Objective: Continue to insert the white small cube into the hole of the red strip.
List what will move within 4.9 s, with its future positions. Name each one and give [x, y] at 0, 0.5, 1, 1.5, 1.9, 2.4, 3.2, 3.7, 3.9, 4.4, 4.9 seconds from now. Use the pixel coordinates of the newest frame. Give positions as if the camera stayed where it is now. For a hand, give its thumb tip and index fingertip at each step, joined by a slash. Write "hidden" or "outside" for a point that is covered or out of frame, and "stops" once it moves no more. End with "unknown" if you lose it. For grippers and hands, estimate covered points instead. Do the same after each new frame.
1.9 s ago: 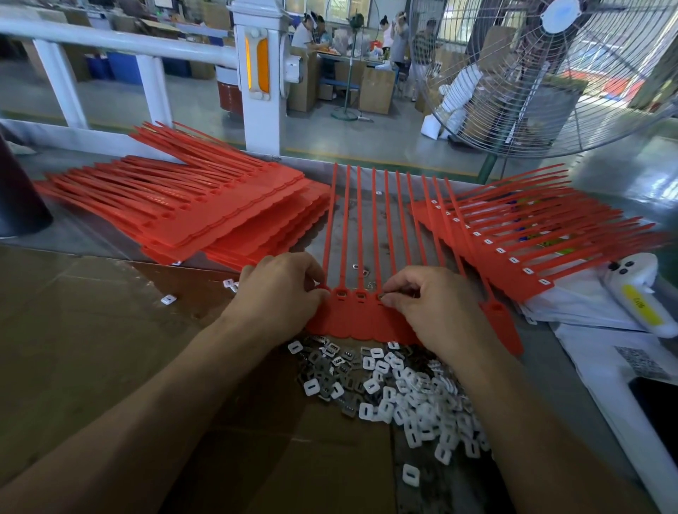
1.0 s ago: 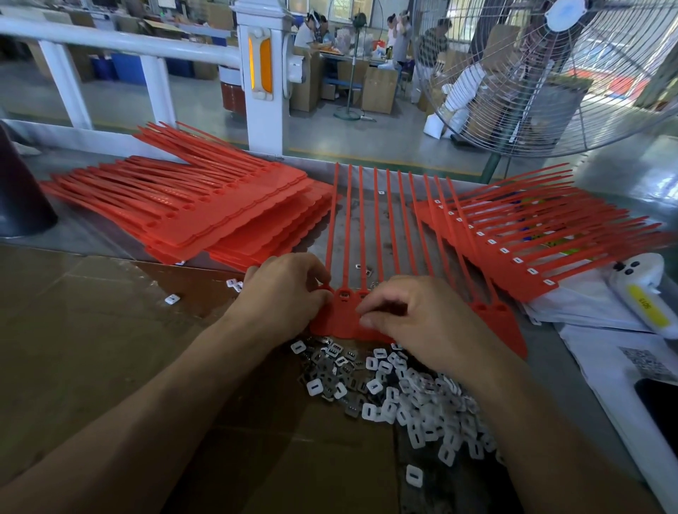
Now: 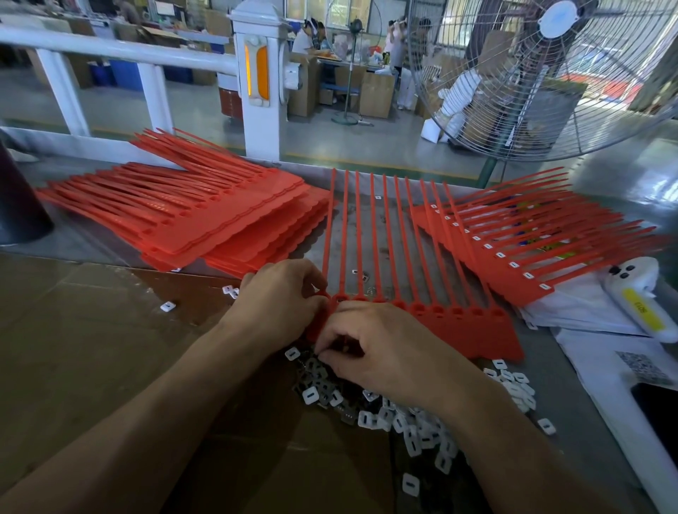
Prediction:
left hand: [327, 293]/[327, 280] [362, 274]/[364, 290] [354, 276]/[354, 291] [333, 282]/[327, 281] [340, 296]/[328, 280] stops
right hand: [319, 352]/[312, 349] [371, 270]/[364, 275] [359, 281]/[355, 268] [408, 291]/[405, 288] [399, 306]/[393, 302] [400, 294]/[391, 292] [325, 348]/[321, 345] [365, 303]/[362, 307] [406, 295]/[401, 295] [429, 297]/[420, 293] [416, 303]/[410, 301]

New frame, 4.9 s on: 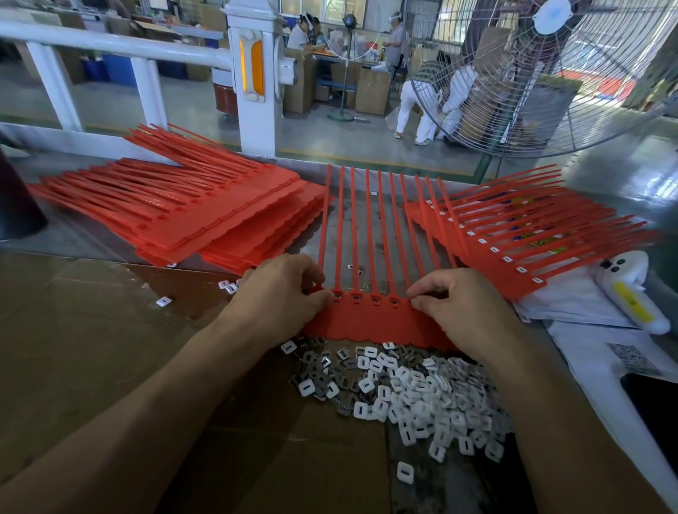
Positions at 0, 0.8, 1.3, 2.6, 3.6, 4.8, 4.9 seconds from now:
right hand: [411, 296]/[405, 295] [403, 284]/[399, 284] [336, 353]/[335, 347] [430, 294]/[432, 305] [435, 290]/[435, 299] [330, 356]/[342, 351] [335, 361]/[343, 352]

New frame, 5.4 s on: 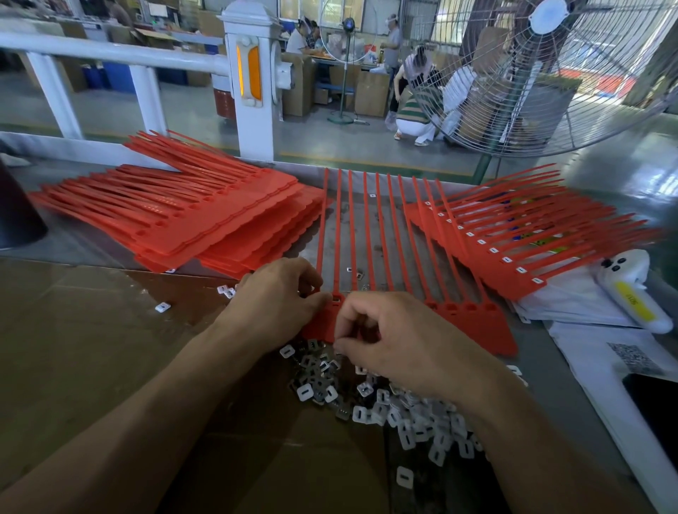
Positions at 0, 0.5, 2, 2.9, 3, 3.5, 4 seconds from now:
right hand: [335, 343]/[340, 341] [448, 290]/[444, 287] [450, 299]/[451, 302] [334, 352]/[337, 347] [333, 352]/[337, 348] [333, 356]/[331, 353] [420, 294]/[417, 293]

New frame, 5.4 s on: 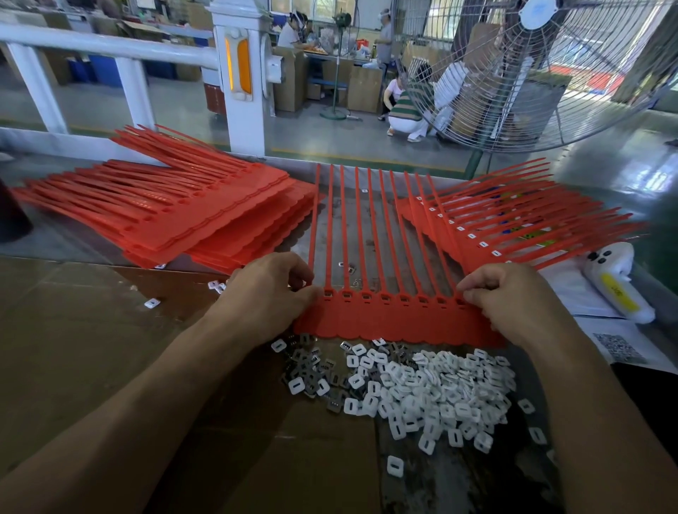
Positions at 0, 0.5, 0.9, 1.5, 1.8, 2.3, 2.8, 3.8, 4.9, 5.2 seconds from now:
small white slotted cube: hidden hidden hidden hidden hidden hidden hidden hidden [375, 289] [362, 282]
left hand: [324, 283]/[314, 276] [322, 284]/[313, 277] [324, 284]/[313, 276] [324, 283]/[313, 275] [323, 284]/[314, 275] [323, 284]/[314, 275] [324, 284]/[313, 276] [323, 284]/[314, 275] [381, 311]/[372, 296] [370, 298]/[364, 290]
right hand: [464, 291]/[456, 289] [336, 352]/[333, 347] [327, 361]/[319, 357] [338, 322]/[331, 313] [456, 280]/[455, 274] [477, 296]/[475, 293] [478, 297]/[476, 294] [414, 412]/[418, 357] [372, 290]/[371, 290] [365, 282]/[361, 281]

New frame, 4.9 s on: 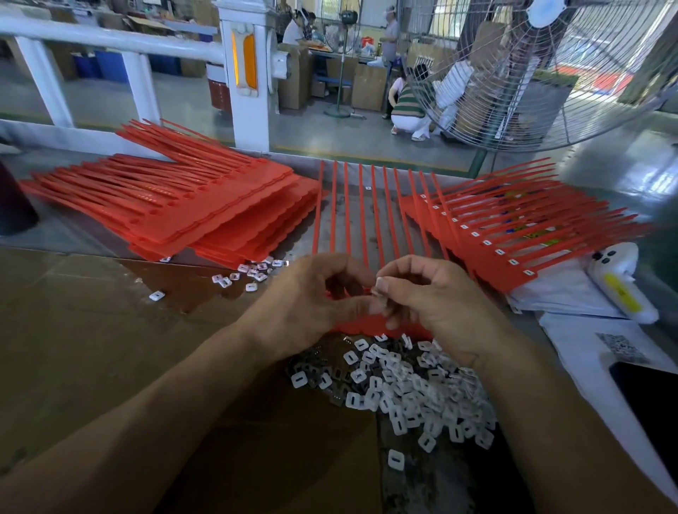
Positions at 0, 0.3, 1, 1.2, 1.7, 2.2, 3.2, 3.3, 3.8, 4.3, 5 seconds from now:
small white slotted cube: [378, 284] [366, 278] [371, 279] [367, 277] [359, 268] [336, 263] [311, 285] [311, 286] hidden hidden hidden
small white slotted cube: hidden hidden [394, 311] [398, 312] [396, 313] [390, 303] [379, 284] [381, 282] [375, 278] [360, 268] [322, 272]
left hand: [384, 305]/[376, 291] [373, 293]/[367, 285] [360, 277]/[356, 282] [359, 279]/[360, 277] [358, 274]/[355, 274] [339, 266]/[336, 262] [298, 274]/[313, 274] [293, 274]/[315, 274] [299, 282]/[324, 279] [358, 277]/[364, 261] [334, 272]/[335, 264]
right hand: [376, 285]/[375, 285] [369, 277]/[365, 277] [371, 279]/[368, 282] [370, 279]/[363, 280] [368, 267]/[360, 281] [386, 306]/[354, 282] [384, 293]/[374, 268] [382, 293]/[373, 267] [373, 291]/[366, 268] [368, 281]/[378, 251] [380, 269]/[386, 235]

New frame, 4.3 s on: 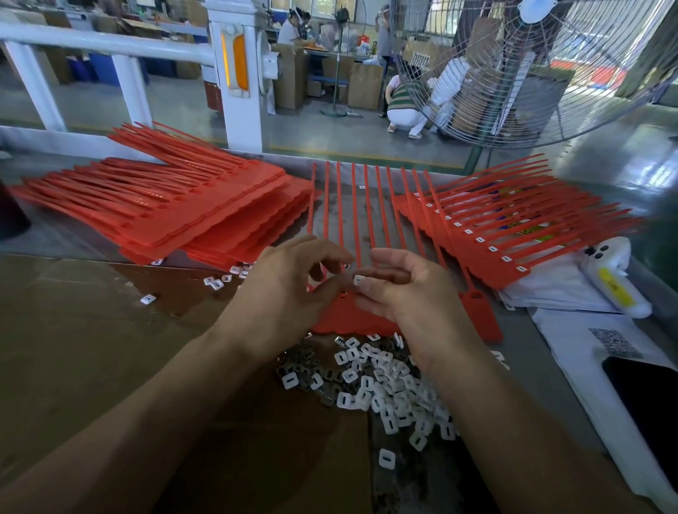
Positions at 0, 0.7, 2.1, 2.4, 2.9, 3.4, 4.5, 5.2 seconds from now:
small white slotted cube: [350, 269] [312, 273] hidden hidden hidden [322, 291] stops
small white slotted cube: hidden hidden hidden [393, 332] [392, 325] [358, 283] [350, 284] [343, 291]
left hand: [348, 278]/[354, 262] [325, 273]/[325, 265] [321, 284]/[341, 275] [321, 290]/[339, 285] [336, 282]/[344, 272] [354, 287]/[354, 287] [311, 277]/[315, 267] [313, 281]/[309, 267]
right hand: [358, 282]/[368, 251] [370, 269]/[376, 236] [381, 344]/[394, 337] [386, 336]/[397, 338] [383, 315]/[388, 317] [363, 277]/[361, 285] [350, 284]/[350, 279] [352, 290]/[340, 277]

